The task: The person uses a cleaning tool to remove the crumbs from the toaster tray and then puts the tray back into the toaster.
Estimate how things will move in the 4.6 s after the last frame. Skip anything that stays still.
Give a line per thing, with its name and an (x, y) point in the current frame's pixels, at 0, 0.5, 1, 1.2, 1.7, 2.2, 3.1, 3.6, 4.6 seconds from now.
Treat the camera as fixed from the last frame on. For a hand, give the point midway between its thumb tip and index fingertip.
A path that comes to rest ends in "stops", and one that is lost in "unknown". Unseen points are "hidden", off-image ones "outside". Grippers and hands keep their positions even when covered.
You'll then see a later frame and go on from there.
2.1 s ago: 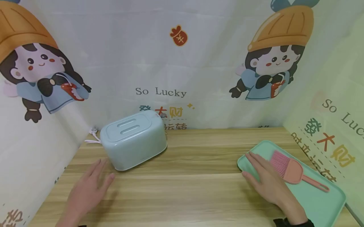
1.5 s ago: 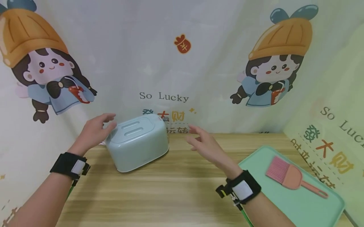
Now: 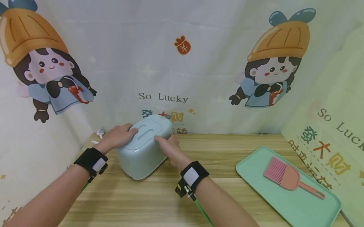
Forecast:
light blue toaster: (144, 147) (156, 150) (164, 151) (167, 151) (173, 151) (180, 151) (186, 151) stops
left hand: (135, 126) (143, 130) (151, 133) (154, 133) (159, 131) (164, 132) (168, 131) stops
right hand: (159, 133) (167, 132) (173, 130) (174, 130) (179, 130) (185, 130) (195, 131) (199, 169) (187, 174)

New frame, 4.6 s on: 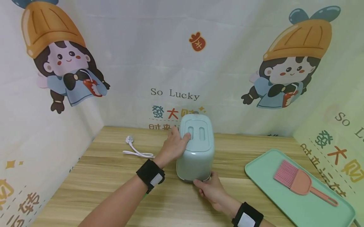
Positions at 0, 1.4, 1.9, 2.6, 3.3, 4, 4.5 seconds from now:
metal crumb tray with gray handle: (192, 182) (192, 186) (192, 190) (192, 192) (193, 196) (193, 200) (193, 203)
right hand: (195, 171) (193, 180) (190, 185) (191, 190) (191, 198) (192, 205) (193, 210)

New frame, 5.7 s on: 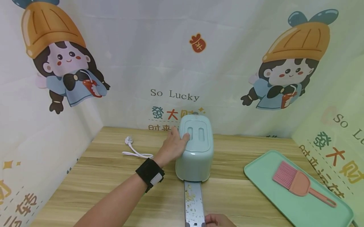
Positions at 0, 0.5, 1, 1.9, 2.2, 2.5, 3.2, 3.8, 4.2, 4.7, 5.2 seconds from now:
metal crumb tray with gray handle: (194, 206) (207, 204) (219, 202) (229, 165) (229, 163) (229, 163) (228, 164) stops
left hand: (179, 131) (179, 130) (179, 130) (175, 134) (169, 149) (191, 176) (214, 171) stops

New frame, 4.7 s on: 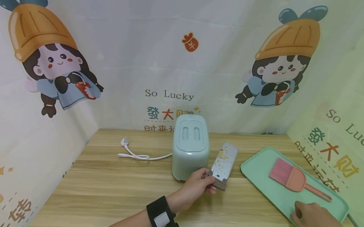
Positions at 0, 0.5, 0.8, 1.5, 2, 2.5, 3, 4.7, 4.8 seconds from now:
green plastic tray: (294, 187) (290, 186) (288, 185) (268, 179) (254, 176) (248, 175) stops
pink cleaning brush: (295, 179) (295, 179) (295, 179) (295, 179) (295, 179) (295, 179) (295, 179) hidden (261, 159)

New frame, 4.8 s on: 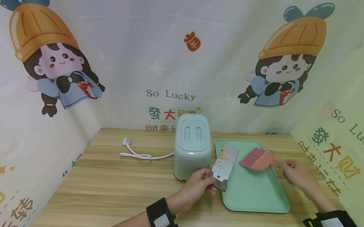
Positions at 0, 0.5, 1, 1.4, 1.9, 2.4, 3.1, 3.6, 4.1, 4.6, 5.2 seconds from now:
metal crumb tray with gray handle: (224, 166) (226, 169) (230, 175) (231, 179) (227, 183) (227, 184) (232, 184) stops
pink cleaning brush: (264, 161) (272, 169) (269, 160) (258, 156) (243, 166) (240, 167) (238, 166) (243, 164) (242, 167) (237, 165) (250, 164)
right hand: (266, 162) (274, 152) (275, 145) (267, 138) (249, 143) (246, 145) (244, 144) (248, 143) (246, 145) (244, 143) (254, 144)

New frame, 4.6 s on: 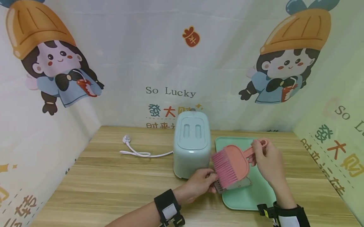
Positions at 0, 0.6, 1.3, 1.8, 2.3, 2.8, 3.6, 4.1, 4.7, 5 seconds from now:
pink cleaning brush: (237, 163) (251, 162) (247, 168) (248, 162) (248, 168) (258, 161) (259, 165) (256, 158) (263, 154) (265, 156)
right hand: (245, 141) (255, 142) (250, 145) (254, 141) (250, 145) (263, 142) (265, 144) (265, 141) (273, 140) (274, 141)

